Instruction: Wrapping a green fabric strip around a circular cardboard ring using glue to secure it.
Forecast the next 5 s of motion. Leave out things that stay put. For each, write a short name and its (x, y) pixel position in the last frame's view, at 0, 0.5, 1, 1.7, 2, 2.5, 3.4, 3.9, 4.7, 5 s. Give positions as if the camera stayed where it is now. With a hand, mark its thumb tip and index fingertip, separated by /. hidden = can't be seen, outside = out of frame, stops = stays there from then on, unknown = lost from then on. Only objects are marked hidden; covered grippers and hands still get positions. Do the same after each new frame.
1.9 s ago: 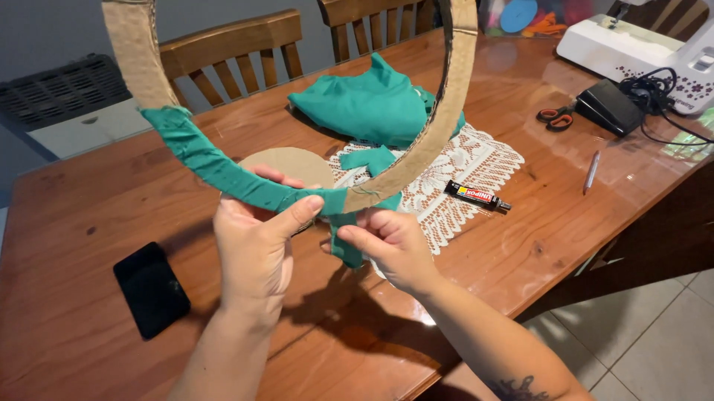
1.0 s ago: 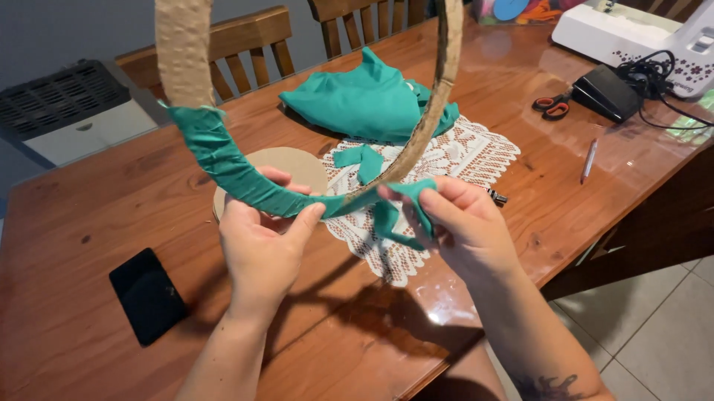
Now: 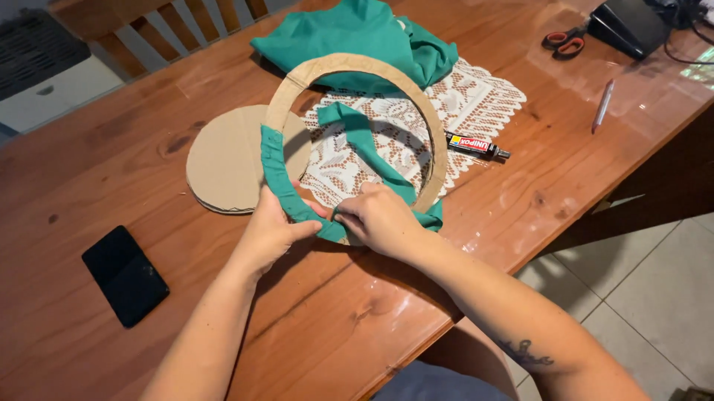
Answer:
cardboard ring partly wrapped in green fabric: (354, 148) (360, 150) (359, 130) (272, 91) (330, 117) (337, 114) (263, 63) (269, 59) (239, 23) (247, 26)
green fabric strip: (393, 180) (395, 183) (381, 168) (592, 92) (363, 136) (336, 221) (350, 154) (322, 219) (307, 217) (323, 222)
left hand: (319, 228)/(297, 184) (332, 219)/(310, 189) (335, 223)/(307, 188) (262, 196)/(257, 185) (301, 211)/(296, 195) (308, 218)/(300, 196) (259, 193)/(243, 175) (277, 201)/(258, 183) (271, 185)/(249, 171) (282, 187)/(257, 178)
right hand: (344, 214)/(347, 222) (345, 212)/(352, 220) (347, 198)/(347, 203) (672, 74)/(676, 65) (403, 90)/(363, 57) (336, 210)/(325, 178) (371, 135)/(373, 135) (296, 244)/(280, 175) (288, 241)/(275, 244) (308, 241)/(294, 247)

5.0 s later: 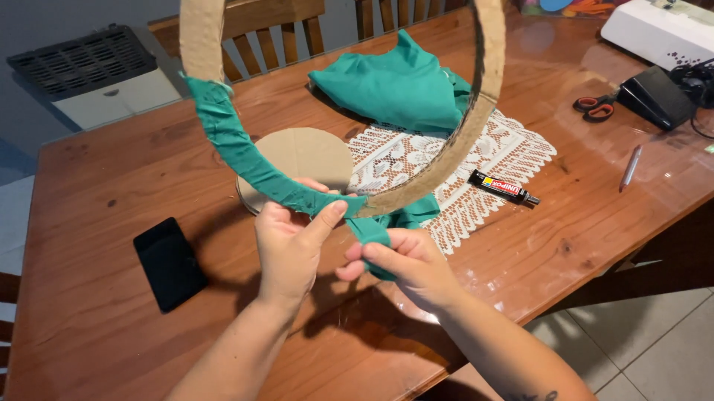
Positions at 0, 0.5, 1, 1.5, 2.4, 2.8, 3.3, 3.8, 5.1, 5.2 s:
cardboard ring partly wrapped in green fabric: (341, 65) (362, 81) (383, 159) (347, 137) (379, 147) (388, 138) (408, 138) (370, 83) (348, 72) (339, 65)
green fabric strip: (374, 235) (436, 199) (390, 221) (454, 215) (383, 202) (378, 194) (422, 290) (373, 307) (373, 274) (375, 268)
left hand: (342, 200)/(321, 189) (352, 210)/(340, 196) (365, 232)/(345, 206) (330, 214)/(309, 186) (347, 224)/(324, 193) (347, 218)/(324, 187) (355, 233)/(331, 194) (341, 223)/(307, 192) (343, 207)/(311, 194) (341, 206)/(311, 195)
right hand: (359, 251)/(344, 254) (435, 193)/(408, 196) (376, 200)/(401, 223) (500, 222)/(486, 203) (434, 164)/(420, 136) (400, 265)/(426, 190) (430, 173)/(441, 143) (373, 236)/(362, 224) (359, 270)/(351, 273) (364, 284)/(354, 287)

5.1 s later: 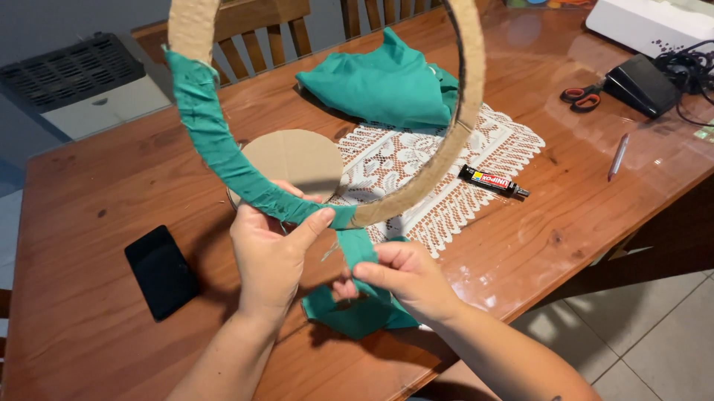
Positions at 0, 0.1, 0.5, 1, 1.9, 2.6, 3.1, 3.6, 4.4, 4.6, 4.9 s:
cardboard ring partly wrapped in green fabric: (327, 72) (317, 66) (317, 64) (369, 135) (354, 153) (357, 153) (351, 114) (337, 109) (366, 108) (379, 133) (375, 161)
green fabric strip: (363, 273) (364, 267) (441, 273) (418, 217) (508, 161) (372, 188) (373, 170) (374, 177) (445, 241) (422, 234) (402, 256)
left hand: (329, 208)/(297, 196) (327, 207)/(296, 197) (322, 205)/(298, 198) (335, 226)/(319, 202) (328, 227)/(300, 192) (332, 229)/(306, 191) (326, 210)/(290, 180) (329, 212)/(291, 190) (344, 223)/(314, 198) (350, 234)/(325, 199) (344, 233)/(325, 199)
right hand: (347, 270)/(340, 273) (354, 284)/(344, 287) (449, 302)/(428, 310) (404, 158)/(392, 167) (518, 147)/(516, 175) (400, 179)/(382, 168) (370, 260)/(386, 192) (347, 240)/(337, 237) (435, 210)/(411, 221) (409, 198)/(389, 206) (372, 205)/(362, 216)

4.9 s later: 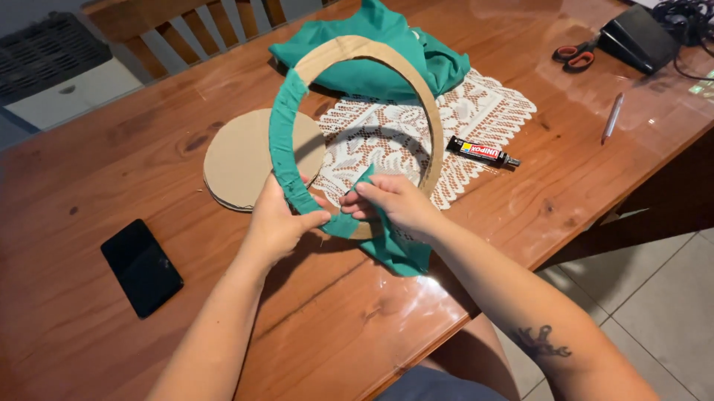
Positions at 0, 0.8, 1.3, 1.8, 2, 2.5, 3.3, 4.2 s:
cardboard ring partly wrapped in green fabric: (356, 137) (362, 145) (371, 149) (344, 115) (356, 109) (278, 56) (310, 64) (294, 48)
green fabric strip: (390, 236) (395, 223) (367, 44) (380, 163) (402, 156) (369, 234) (358, 263) (434, 262)
left hand: (328, 216)/(305, 182) (333, 224)/(302, 176) (346, 225)/(314, 180) (327, 212)/(297, 167) (339, 216)/(304, 169) (307, 202)/(264, 160) (318, 208)/(278, 169) (315, 197)/(285, 170)
right hand: (356, 185)/(346, 197) (378, 164)/(373, 180) (366, 7)/(357, 30) (414, 254)/(409, 237) (375, 236)/(379, 161) (363, 257)/(349, 248) (342, 239)/(332, 244) (441, 276)/(427, 287)

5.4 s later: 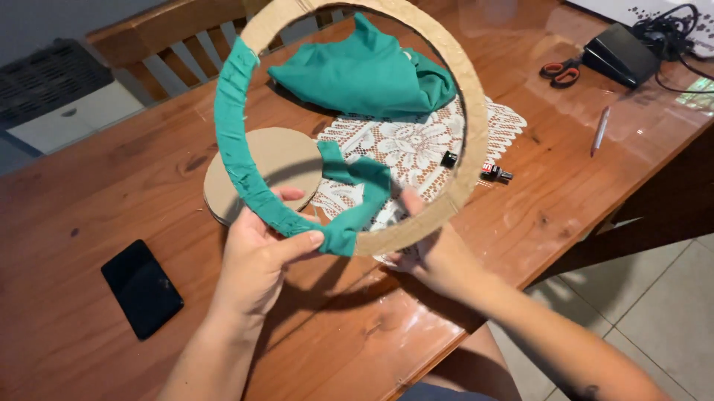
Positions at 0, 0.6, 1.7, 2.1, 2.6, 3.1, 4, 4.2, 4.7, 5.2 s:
cardboard ring partly wrapped in green fabric: (350, 120) (388, 153) (363, 101) (310, 89) (267, 76) (345, 123) (365, 160) (366, 165) (358, 161) (334, 129)
green fabric strip: (371, 184) (387, 213) (348, 273) (352, 266) (369, 280) (420, 252) (387, 260) (386, 261) (379, 112) (354, 188)
left hand: (321, 236)/(298, 193) (349, 255)/(330, 213) (329, 235)/(300, 206) (313, 223)/(282, 208) (304, 216)/(274, 206) (334, 237)/(313, 216) (356, 243)/(297, 189) (361, 242)/(295, 190) (352, 244)/(325, 214) (337, 233)/(312, 199)
right hand: (389, 263)/(402, 223) (376, 209)/(354, 176) (357, 294)/(334, 298) (368, 282)/(350, 279) (384, 315)/(363, 332) (401, 188)/(388, 210) (356, 206)/(353, 221) (356, 206)/(353, 222) (387, 77)/(385, 93) (405, 288)/(400, 250)

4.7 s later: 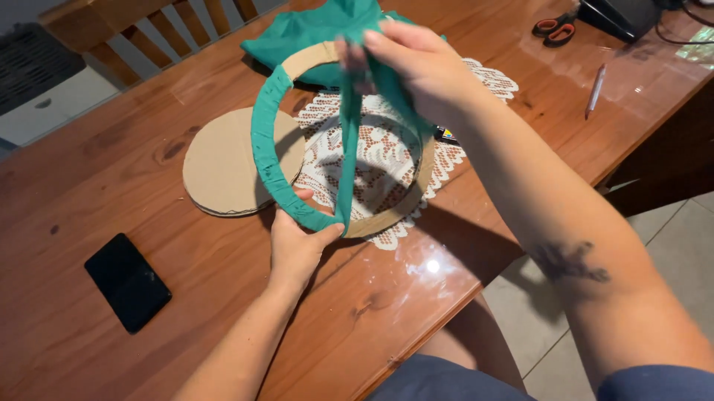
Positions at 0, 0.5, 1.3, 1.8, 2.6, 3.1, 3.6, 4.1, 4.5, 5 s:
cardboard ring partly wrapped in green fabric: (343, 139) (311, 105) (265, 67) (253, 49) (284, 82) (313, 131) (322, 134) (334, 139) (304, 90) (266, 90)
green fabric strip: (357, 84) (337, 168) (330, 227) (334, 247) (423, 191) (386, 217) (388, 223) (339, 144) (321, 167) (334, 211)
left hand: (341, 226)/(311, 196) (322, 216)/(295, 183) (312, 203)/(293, 191) (307, 205)/(288, 198) (313, 205)/(295, 193) (315, 206)/(302, 194) (336, 223)/(320, 207) (334, 231)/(323, 211) (316, 218)/(294, 198) (303, 212)/(280, 196)
right hand: (363, 43)/(362, 61) (395, 269)/(389, 230) (324, 255)/(320, 259) (340, 261)/(329, 266) (409, 143)/(395, 163) (341, 162)/(334, 177) (344, 164)/(336, 177) (337, 140)/(351, 135) (347, 225)/(352, 174) (311, 225)/(317, 238)

